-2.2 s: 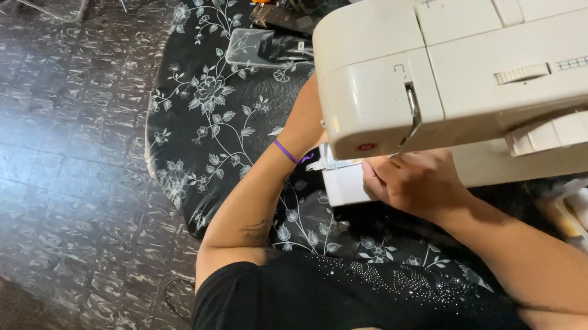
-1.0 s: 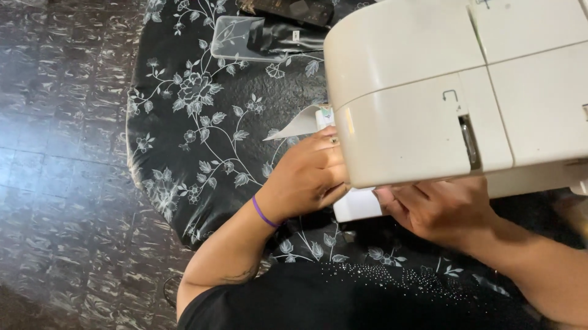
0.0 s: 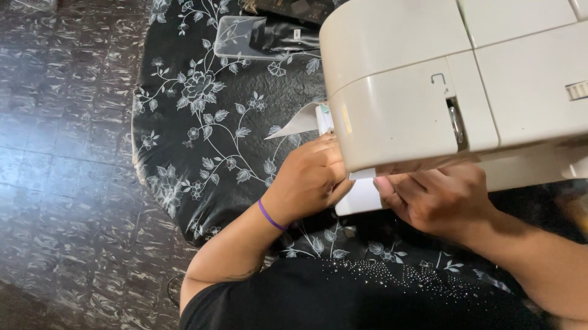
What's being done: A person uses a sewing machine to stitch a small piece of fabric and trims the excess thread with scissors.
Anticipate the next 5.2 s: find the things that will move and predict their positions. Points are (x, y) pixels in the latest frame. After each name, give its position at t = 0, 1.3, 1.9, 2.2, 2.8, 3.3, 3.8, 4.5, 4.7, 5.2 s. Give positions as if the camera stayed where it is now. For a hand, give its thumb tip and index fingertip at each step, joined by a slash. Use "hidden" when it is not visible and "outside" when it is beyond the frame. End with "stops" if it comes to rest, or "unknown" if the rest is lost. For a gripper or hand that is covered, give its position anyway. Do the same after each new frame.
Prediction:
small leaf-print fabric piece: (312, 120) (312, 118) (313, 117) (313, 115) (315, 112) (315, 141) (341, 163) (385, 192) (389, 189) (385, 175)
left hand: (358, 174)/(347, 173) (351, 160)/(336, 169) (340, 157)/(334, 169) (337, 154)/(342, 162) (337, 149)/(345, 156) (308, 143)/(337, 120) (314, 181)/(346, 160) (377, 253)/(378, 206) (390, 276)/(392, 208) (442, 277)/(419, 198)
right hand: (377, 176)/(400, 190) (379, 177)/(400, 182) (381, 177)/(401, 182) (380, 176)/(400, 181) (392, 169)/(416, 179) (419, 137)/(433, 151) (426, 130)/(452, 154) (443, 145)/(436, 121) (444, 138)/(457, 151) (405, 168)/(422, 147)

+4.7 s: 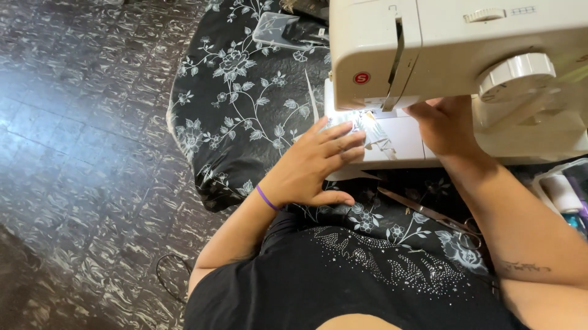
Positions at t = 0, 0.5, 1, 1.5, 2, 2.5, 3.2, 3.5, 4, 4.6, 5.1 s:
small leaf-print fabric piece: (366, 133) (366, 128) (364, 126) (371, 132) (372, 133) (373, 134) (370, 135) (369, 136) (389, 130) stops
left hand: (357, 207)/(366, 150) (398, 211)/(388, 143) (392, 200)/(381, 133) (403, 204)/(388, 133) (435, 197)/(401, 124) (446, 191)/(404, 122) (434, 200)/(404, 121) (431, 176)/(407, 127) (407, 189)/(393, 141) (395, 201)/(386, 134) (409, 208)/(393, 136)
right hand: (417, 108)/(426, 118) (383, 127)/(401, 116) (386, 124)/(387, 116) (396, 113)/(411, 131) (412, 101)/(415, 92) (407, 101)/(402, 80) (407, 104)/(403, 77) (391, 114)/(408, 141) (407, 105)/(421, 109) (414, 104)/(415, 91) (398, 103)/(416, 108)

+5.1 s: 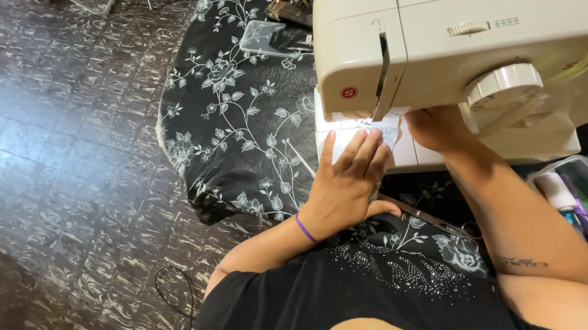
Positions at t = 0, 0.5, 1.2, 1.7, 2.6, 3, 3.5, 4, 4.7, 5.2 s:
small leaf-print fabric piece: (382, 139) (366, 137) (350, 142) (346, 143) (335, 137) (333, 137) (333, 135) (332, 135) (329, 129) (326, 120)
left hand: (404, 217)/(385, 145) (383, 207)/(364, 147) (355, 192)/(361, 131) (351, 191)/(360, 134) (353, 203)/(356, 130) (352, 203)/(353, 129) (353, 203)/(348, 125) (355, 201)/(347, 123) (361, 200)/(348, 122) (358, 194)/(344, 119)
right hand: (389, 109)/(407, 113) (392, 132)/(419, 152) (395, 123)/(389, 136) (408, 106)/(398, 102) (356, 148)/(364, 147) (355, 148)/(360, 144) (358, 147)/(365, 145) (357, 149)/(364, 144) (357, 149)/(364, 141) (353, 151)/(357, 131)

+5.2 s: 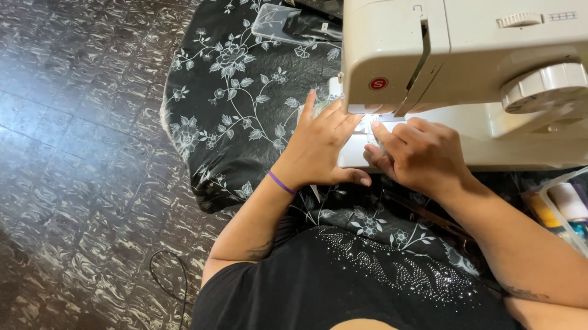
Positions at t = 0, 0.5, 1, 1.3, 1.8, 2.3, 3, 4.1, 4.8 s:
small leaf-print fabric piece: (344, 112) (336, 105) (332, 99) (330, 97) (329, 94) (327, 92) (329, 87) (365, 158) (375, 164)
left hand: (373, 191)/(362, 112) (373, 177)/(358, 116) (374, 177)/(356, 115) (374, 170)/(355, 113) (375, 164)/(355, 109) (375, 156)/(353, 100) (379, 164)/(354, 107) (390, 199)/(373, 118) (406, 203)/(370, 118)
right hand: (370, 147)/(375, 126) (368, 150)/(377, 135) (367, 150)/(373, 129) (367, 147)/(377, 126) (369, 150)/(372, 125) (369, 149)/(376, 122) (395, 103)/(408, 103) (420, 102)/(428, 112) (407, 119)/(427, 133)

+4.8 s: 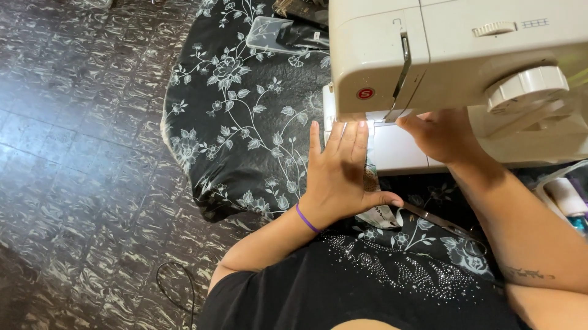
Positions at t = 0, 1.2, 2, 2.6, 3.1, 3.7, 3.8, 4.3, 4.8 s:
left hand: (402, 207)/(362, 125) (387, 215)/(360, 137) (396, 207)/(362, 132) (390, 205)/(359, 129) (390, 204)/(359, 128) (393, 203)/(361, 127) (394, 203)/(358, 124) (395, 200)/(360, 122) (394, 195)/(361, 124)
right hand: (400, 123)/(421, 135) (388, 139)/(376, 132) (379, 138)/(373, 135) (376, 139)/(373, 129) (376, 138)/(374, 128) (375, 136)/(375, 130) (374, 136)/(377, 129) (375, 135)/(375, 127) (372, 135)/(373, 126)

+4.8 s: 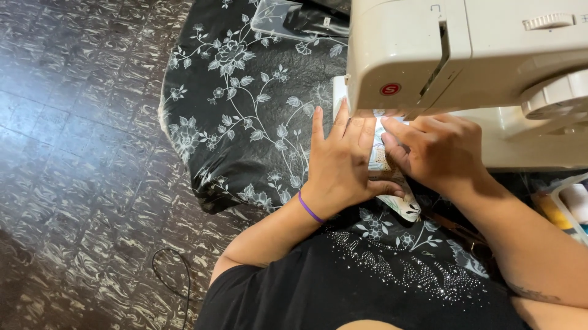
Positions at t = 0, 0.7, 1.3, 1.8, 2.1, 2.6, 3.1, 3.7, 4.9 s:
left hand: (405, 195)/(374, 119) (400, 195)/(369, 120) (399, 194)/(376, 115) (399, 193)/(381, 114) (410, 196)/(372, 117) (410, 193)/(369, 114) (409, 194)/(367, 117) (375, 208)/(350, 116) (383, 205)/(364, 124)
right hand: (384, 132)/(386, 121) (432, 105)/(432, 84) (434, 121)/(435, 111) (433, 134)/(436, 130) (432, 138)/(438, 137) (427, 142)/(436, 146) (417, 128)/(433, 139) (407, 131)/(433, 147) (400, 187)/(390, 137)

